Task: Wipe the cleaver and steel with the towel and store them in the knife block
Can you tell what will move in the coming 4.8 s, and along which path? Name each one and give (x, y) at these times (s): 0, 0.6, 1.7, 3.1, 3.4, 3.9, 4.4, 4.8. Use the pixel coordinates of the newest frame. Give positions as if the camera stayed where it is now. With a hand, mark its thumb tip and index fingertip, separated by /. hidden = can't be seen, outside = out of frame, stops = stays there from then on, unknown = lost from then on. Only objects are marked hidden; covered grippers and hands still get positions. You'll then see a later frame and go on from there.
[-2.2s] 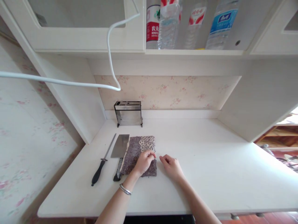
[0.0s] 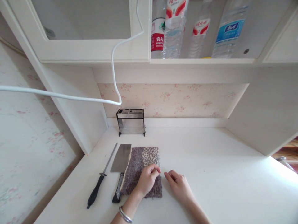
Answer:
metal knife block with black frame: (131, 122) (131, 122) (131, 122) (131, 122) (131, 122) (132, 121) (149, 122) (160, 123)
right hand: (166, 173)/(168, 183) (166, 172)/(169, 183) (165, 174)/(168, 183) (148, 130)/(152, 124) (141, 121)/(147, 111) (137, 119)/(142, 110) (157, 120)/(158, 111) (170, 121)/(171, 112)

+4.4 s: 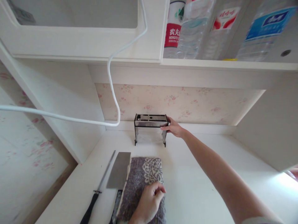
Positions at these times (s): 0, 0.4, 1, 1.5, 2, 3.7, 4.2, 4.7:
metal knife block with black frame: (151, 129) (164, 131) stops
purple-grey patterned towel: (142, 185) (142, 185) (142, 185) (141, 191) (159, 171) (166, 173) hidden hidden
cleaver with dark handle: (118, 177) (118, 177) (118, 177) (118, 178) (125, 176) (165, 163) (169, 177) (173, 178)
left hand: (162, 192)/(166, 195) (163, 193)/(165, 197) (115, 197)/(111, 192) (119, 206)/(117, 203) (129, 198)/(126, 190) (168, 203)/(169, 196) (170, 203)/(171, 190) (162, 198)/(164, 191)
right hand: (161, 129)/(162, 118) (176, 131)/(176, 119) (171, 179)/(170, 173) (152, 195)/(151, 188) (169, 180)/(167, 170) (164, 186)/(165, 177) unknown

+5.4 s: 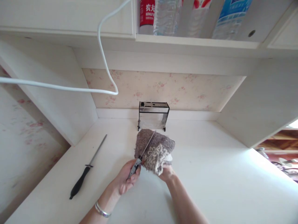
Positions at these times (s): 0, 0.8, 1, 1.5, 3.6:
purple-grey patterned towel: (155, 150) (153, 152) (155, 151) (175, 145) hidden
cleaver with dark handle: (145, 148) (152, 138) (154, 138) (155, 155) (148, 149)
left hand: (140, 163)/(139, 166) (138, 154)/(144, 164) (138, 154)/(144, 163) (140, 157)/(145, 169) (133, 175)/(137, 181)
right hand: (156, 161)/(154, 155) (149, 153)/(150, 150) (152, 150)/(153, 147) (174, 142)/(173, 140) unknown

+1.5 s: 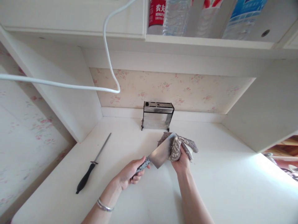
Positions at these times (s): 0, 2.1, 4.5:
purple-grey patterned towel: (179, 146) hidden (188, 147)
cleaver with dark handle: (159, 155) (152, 148) (149, 163)
left hand: (144, 156)/(148, 169) (138, 173)/(142, 180) (140, 193)/(143, 186)

